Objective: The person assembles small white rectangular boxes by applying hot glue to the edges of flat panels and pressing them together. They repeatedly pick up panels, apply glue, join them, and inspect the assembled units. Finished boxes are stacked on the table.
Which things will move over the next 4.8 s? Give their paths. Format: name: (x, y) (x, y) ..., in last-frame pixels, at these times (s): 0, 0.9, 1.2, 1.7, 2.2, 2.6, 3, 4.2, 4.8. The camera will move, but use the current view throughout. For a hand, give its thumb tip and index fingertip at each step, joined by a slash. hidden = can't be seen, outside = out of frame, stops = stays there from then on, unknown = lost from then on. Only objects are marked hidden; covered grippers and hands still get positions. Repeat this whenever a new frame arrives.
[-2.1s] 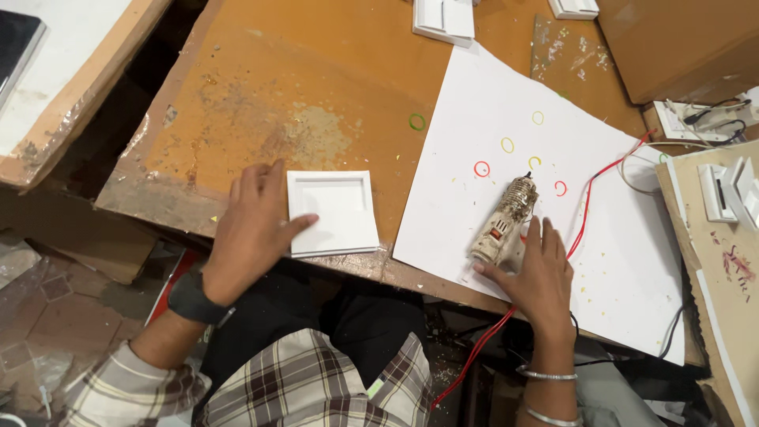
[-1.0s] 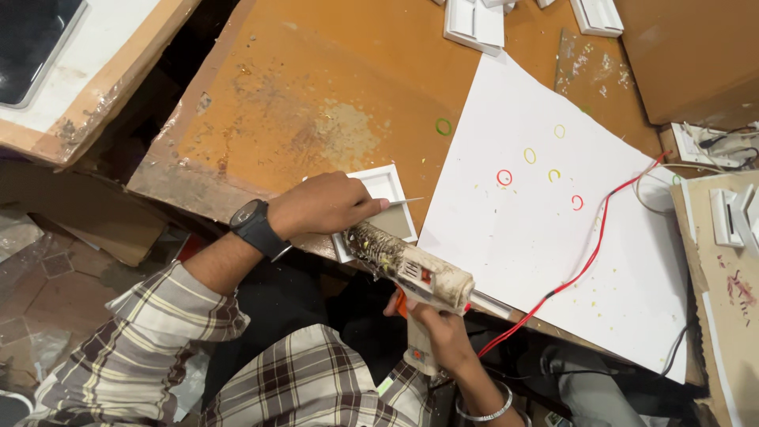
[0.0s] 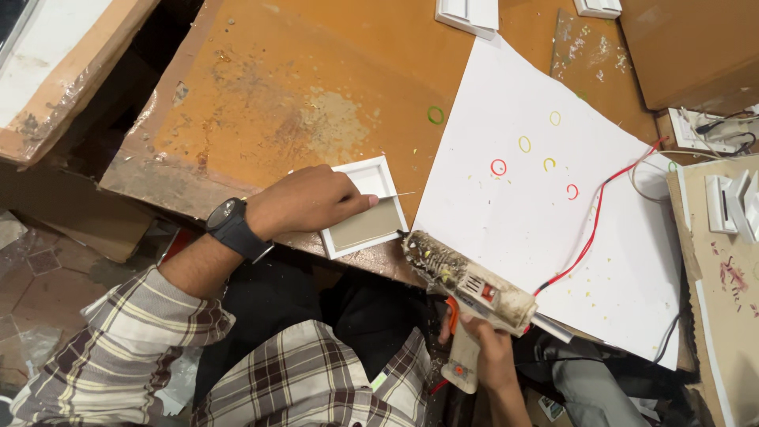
beige hot glue gun: (474, 292) (446, 293) (545, 249) (519, 235) stops
white rectangular box tray: (362, 208) (356, 204) (354, 199) (353, 206) (355, 213) (351, 207) (367, 222) (384, 274) (389, 289)
left hand: (373, 200)/(347, 213) (374, 217)/(345, 217) (366, 246)/(355, 203) (334, 264)/(345, 232) (325, 266)/(341, 233) (319, 246)/(300, 208) (325, 257)/(315, 216) (343, 261)/(341, 233) (364, 300)/(358, 267)
right hand: (466, 316)/(446, 308) (444, 320)/(428, 305) (520, 275)/(526, 265) (351, 282)/(368, 227) (372, 283)/(397, 229) (393, 243)/(409, 218) (397, 258)/(413, 226) (444, 267)/(438, 242) (417, 305)/(435, 269)

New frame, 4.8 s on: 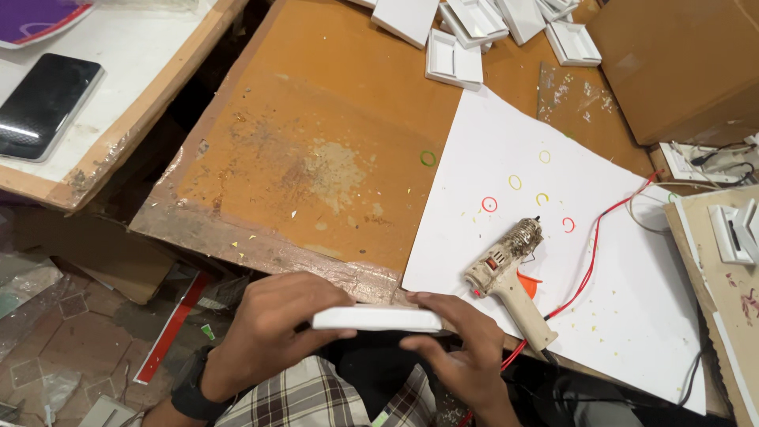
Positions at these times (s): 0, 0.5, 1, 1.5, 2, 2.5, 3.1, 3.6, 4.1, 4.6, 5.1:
white rectangular box tray: (377, 319) (372, 333) (365, 348) (371, 346) (371, 350) (378, 352) (359, 367) (367, 365) (370, 363) (249, 210) (213, 170)
left hand: (353, 329)/(347, 298) (366, 357)/(366, 324) (351, 367)/(353, 338) (365, 366)/(365, 332) (360, 364)/(360, 340) (370, 367)/(368, 345) (347, 321)/(351, 319) (343, 294)/(354, 310) (360, 322)/(365, 319) (218, 149)/(230, 174) (325, 228)/(321, 197)
right hand: (405, 335)/(421, 299) (373, 349)/(394, 319) (409, 383)/(394, 330) (376, 362)/(393, 332) (391, 368)/(397, 334) (382, 374)/(400, 346) (456, 365)/(438, 318) (495, 328)/(445, 330) (402, 336)/(404, 324) (480, 269)/(464, 268) (419, 143)/(436, 120)

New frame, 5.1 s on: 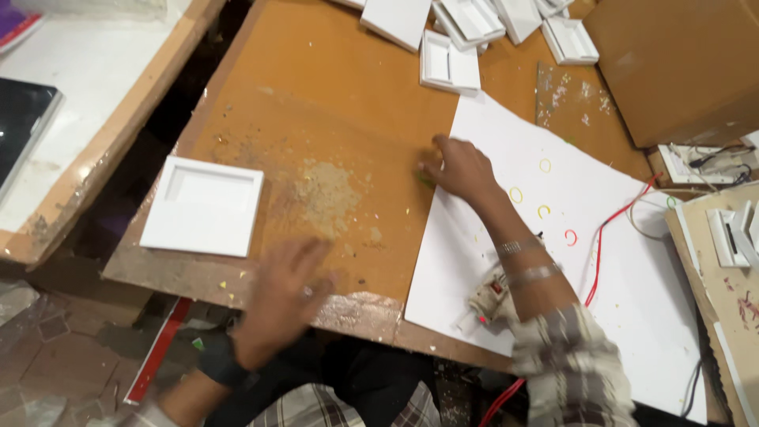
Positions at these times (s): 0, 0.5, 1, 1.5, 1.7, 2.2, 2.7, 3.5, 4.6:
beige hot glue gun: (500, 291) (500, 291) (500, 291) (500, 291) (500, 291) (500, 291) (500, 291) (457, 339) (440, 352)
white rectangular box tray: (449, 64) (447, 97) (373, 189) (397, 346) (403, 360) (362, 297) (353, 264) (347, 264) (345, 266)
left hand: (326, 273)/(321, 239) (338, 279)/(317, 245) (320, 263)/(316, 230) (358, 344)/(362, 306) (361, 351)/(368, 334) (335, 274)/(338, 254) (376, 294)/(367, 283) (359, 290)/(359, 291) (358, 291)/(357, 292)
right hand: (421, 169)/(437, 143) (422, 152)/(437, 117) (415, 235)/(406, 226) (426, 341)/(428, 313) (434, 354)/(433, 326) (479, 330)/(492, 305) (494, 328)/(527, 299) (447, 375)/(427, 356) (438, 389)/(418, 366)

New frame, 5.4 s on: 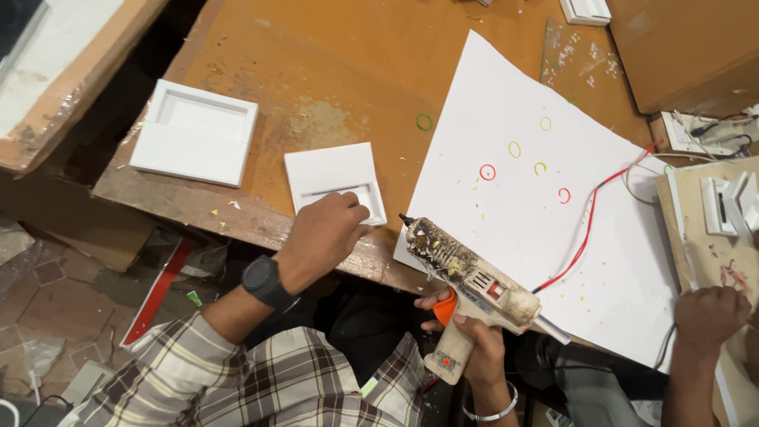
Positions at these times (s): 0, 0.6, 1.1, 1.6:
beige hot glue gun: (474, 285) (461, 285) (437, 300) (416, 317)
left hand: (369, 231)/(358, 225) (384, 221)/(374, 226) stops
right hand: (460, 317)/(440, 296) (447, 317)/(429, 303) (427, 335)/(411, 328) (409, 354)/(393, 331)

